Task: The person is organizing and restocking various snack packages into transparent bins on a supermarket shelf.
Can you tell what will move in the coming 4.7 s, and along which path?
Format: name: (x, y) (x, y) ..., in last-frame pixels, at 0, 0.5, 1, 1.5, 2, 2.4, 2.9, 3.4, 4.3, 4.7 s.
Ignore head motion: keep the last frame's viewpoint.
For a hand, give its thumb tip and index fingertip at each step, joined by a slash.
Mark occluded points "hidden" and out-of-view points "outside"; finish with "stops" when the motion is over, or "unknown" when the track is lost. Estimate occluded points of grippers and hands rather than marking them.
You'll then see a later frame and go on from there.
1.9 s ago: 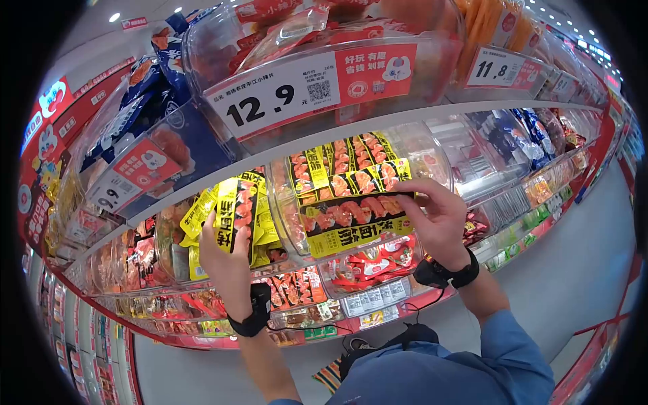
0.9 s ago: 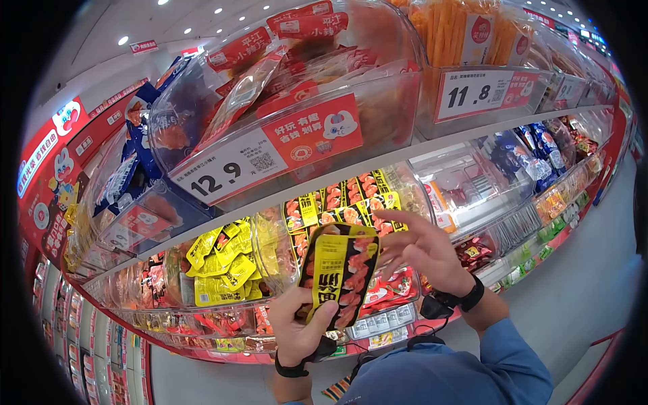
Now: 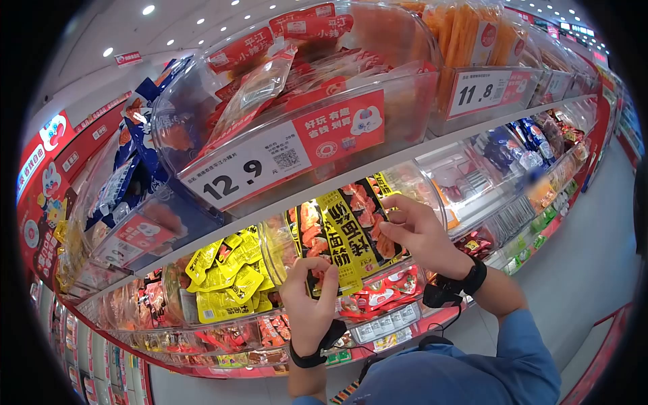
yellow and black grilled gluten packet: (371, 223) (427, 284) (465, 230) (452, 252) (451, 252) (447, 248) (445, 246) (443, 241) (387, 275) (332, 199)
yellow and black grilled gluten packet: (326, 239) (331, 244) (358, 212) (374, 181) (374, 220) (344, 188) (378, 185) stops
left hand: (331, 268)/(325, 269) (333, 278)/(325, 261) (374, 259)/(358, 218) (344, 183)/(347, 187) (349, 196)/(355, 196) (325, 172)/(335, 164) (384, 200)/(372, 184) (435, 226)/(424, 223) (372, 274)/(374, 270) (329, 193)/(329, 194)
right hand: (380, 224)/(378, 205) (443, 244)/(432, 240) (484, 205)/(474, 206) (477, 224)/(469, 221) (473, 226)/(466, 223) (472, 225)/(466, 222) (471, 223)/(464, 221) (466, 222)/(459, 219) (464, 245)/(453, 234) (463, 247)/(456, 238)

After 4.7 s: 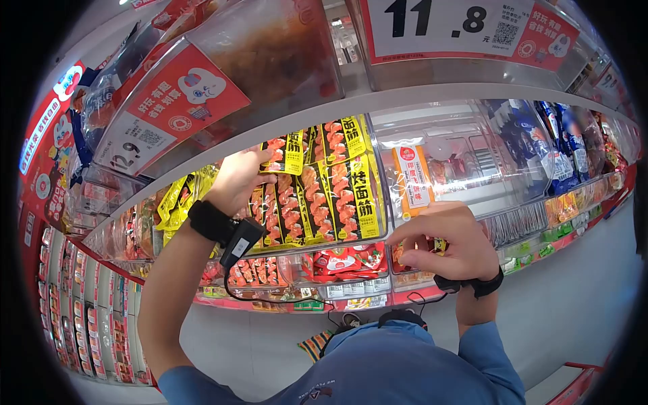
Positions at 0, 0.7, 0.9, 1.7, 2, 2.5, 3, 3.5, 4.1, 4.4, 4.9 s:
yellow and black grilled gluten packet: (282, 153) (296, 154) stops
yellow and black grilled gluten packet: hidden hidden hidden hidden hidden hidden hidden (167, 232) (147, 237) (155, 251) (217, 251)
yellow and black grilled gluten packet: hidden hidden hidden hidden hidden hidden hidden hidden hidden (153, 229) (203, 219)
yellow and black grilled gluten packet: hidden hidden hidden hidden hidden hidden hidden (146, 275) (156, 302) (156, 286) (213, 282)
yellow and black grilled gluten packet: hidden hidden hidden hidden hidden hidden hidden (144, 292) (168, 328) (195, 345) (257, 352)
left hand: (273, 147)/(275, 148) (294, 171)/(300, 150) (290, 189)/(293, 163) (198, 247)/(175, 203) (203, 236)/(186, 189) (190, 210)/(185, 177) (165, 212)/(161, 191) (155, 269)/(144, 254) (151, 280)/(137, 270) (179, 304)/(154, 305) (244, 309)/(225, 320)
right hand: (400, 260)/(397, 243) (400, 264)/(397, 246) (400, 263)/(399, 247) (406, 263)/(397, 245) (406, 262)/(398, 244) (404, 259)/(396, 243) (404, 260)/(399, 243) (404, 259)/(396, 243) (402, 249)/(398, 237) (404, 245)/(399, 235) (272, 294)/(223, 268)

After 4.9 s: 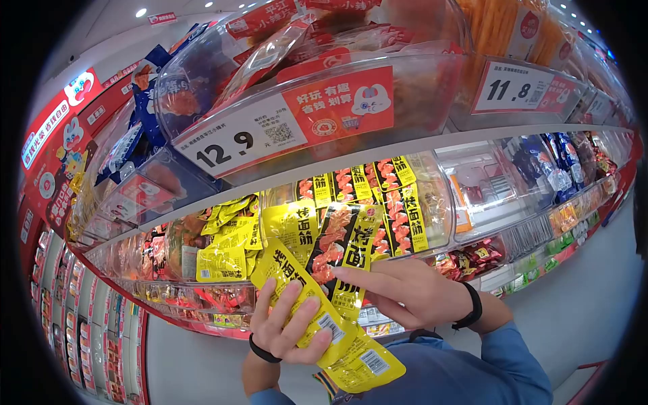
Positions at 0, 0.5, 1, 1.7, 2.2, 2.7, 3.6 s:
yellow and black grilled gluten packet: (342, 253) (335, 241) (349, 210) (384, 181) (369, 178) stops
yellow and black grilled gluten packet: (292, 231) (270, 230) (235, 227) (230, 232) (222, 263) (223, 291) (253, 262)
yellow and black grilled gluten packet: (301, 296) (278, 285) (229, 262) (226, 264) (200, 276) (197, 287) (208, 242)
yellow and black grilled gluten packet: (354, 359) (326, 341) (245, 309) (243, 306) (183, 292) (167, 294) (162, 255)
left hand: (329, 321)/(325, 330) (301, 311)/(300, 312) (240, 281)/(222, 274) (239, 275)/(223, 265) (177, 300)/(170, 284) (182, 301)/(179, 282) (190, 260)/(183, 246)
right hand: (371, 298)/(340, 272) (359, 265)/(340, 244) (361, 205)/(365, 204) (375, 153)/(375, 144) (283, 266)/(286, 233) (258, 295)/(247, 285) (271, 270)/(284, 258)

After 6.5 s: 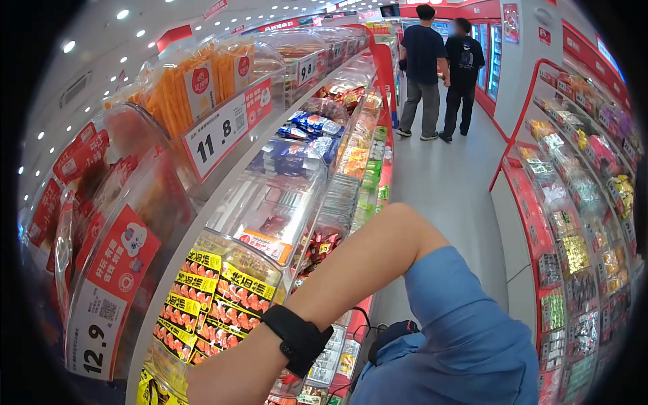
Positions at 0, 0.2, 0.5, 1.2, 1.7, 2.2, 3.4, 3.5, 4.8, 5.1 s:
yellow and black grilled gluten packet: hidden outside (175, 378) (194, 357) (173, 334) (202, 369) (205, 365) stops
yellow and black grilled gluten packet: hidden hidden outside outside outside outside outside outside (219, 342) (224, 345)

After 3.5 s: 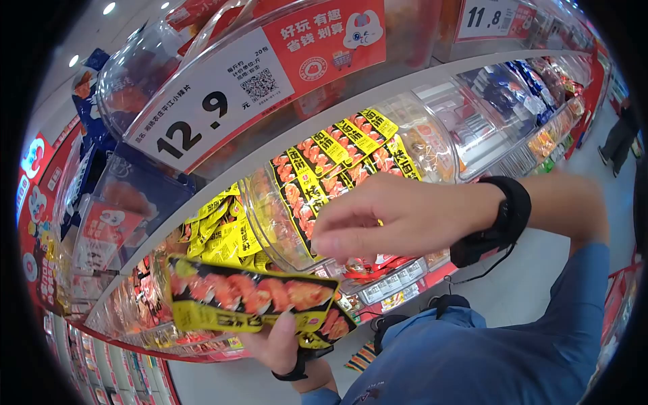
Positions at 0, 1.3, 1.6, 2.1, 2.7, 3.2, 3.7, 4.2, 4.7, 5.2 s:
yellow and black grilled gluten packet: (253, 298) (350, 204) (340, 209) (337, 201) hidden hidden hidden (335, 204) stops
yellow and black grilled gluten packet: (329, 324) (236, 281) (236, 280) (236, 278) (248, 282) (261, 249) (293, 278) (365, 167) (368, 187) (370, 187)
left hand: (289, 319)/(231, 273) (206, 269)/(198, 252) (208, 270)/(201, 253) (207, 269)/(203, 249) (227, 276)/(215, 259) (256, 274)/(229, 239) (244, 272)/(220, 239) (232, 269)/(213, 251) (230, 266)/(203, 256) (211, 269)/(202, 266)
right hand: (328, 261)/(339, 251) (353, 187)/(341, 182) (323, 181)/(315, 180) (338, 174)/(323, 167) (253, 267)/(265, 242) (305, 222)/(318, 217) (330, 271)/(324, 260) (385, 186)/(377, 168) (388, 198)/(384, 168) (384, 194)/(372, 165)

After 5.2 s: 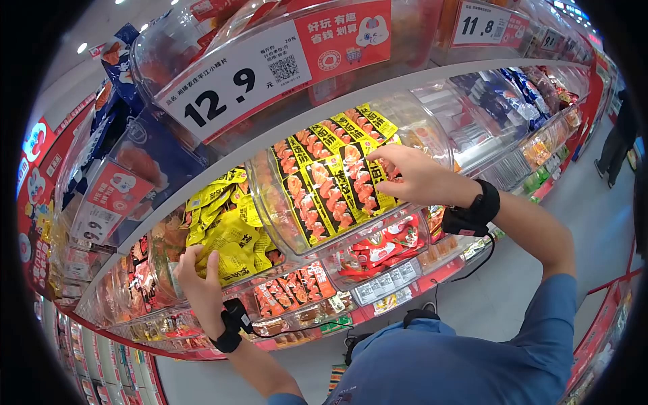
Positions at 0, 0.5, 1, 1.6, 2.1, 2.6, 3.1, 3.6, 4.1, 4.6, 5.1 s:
yellow and black grilled gluten packet: (228, 259) (247, 278) (385, 284) (386, 167) (420, 143) (397, 177) (368, 193) (388, 170) hidden hidden hidden
yellow and black grilled gluten packet: (231, 249) (245, 268) (319, 229) (254, 237) (247, 232) (246, 235) (264, 249) (282, 260) (319, 153) (326, 209) (310, 205)
left hand: (210, 253)/(200, 251) (223, 286)/(212, 281) (352, 304)/(354, 301) (232, 251)/(229, 237) (232, 252)/(226, 239) (233, 248)/(225, 238) (236, 255)/(234, 244) (256, 260)/(253, 248) (223, 253)/(211, 234) (241, 251)/(217, 235) (229, 245)/(208, 241)
right hand: (381, 186)/(372, 159) (367, 235)/(352, 207) (412, 246)/(401, 228) (427, 173)/(418, 153) (429, 159)/(414, 134) (372, 158)/(380, 143) (348, 181)/(359, 174) (308, 279)/(303, 254) (367, 156)/(362, 141) (321, 192)/(320, 184) (286, 172)/(290, 159)

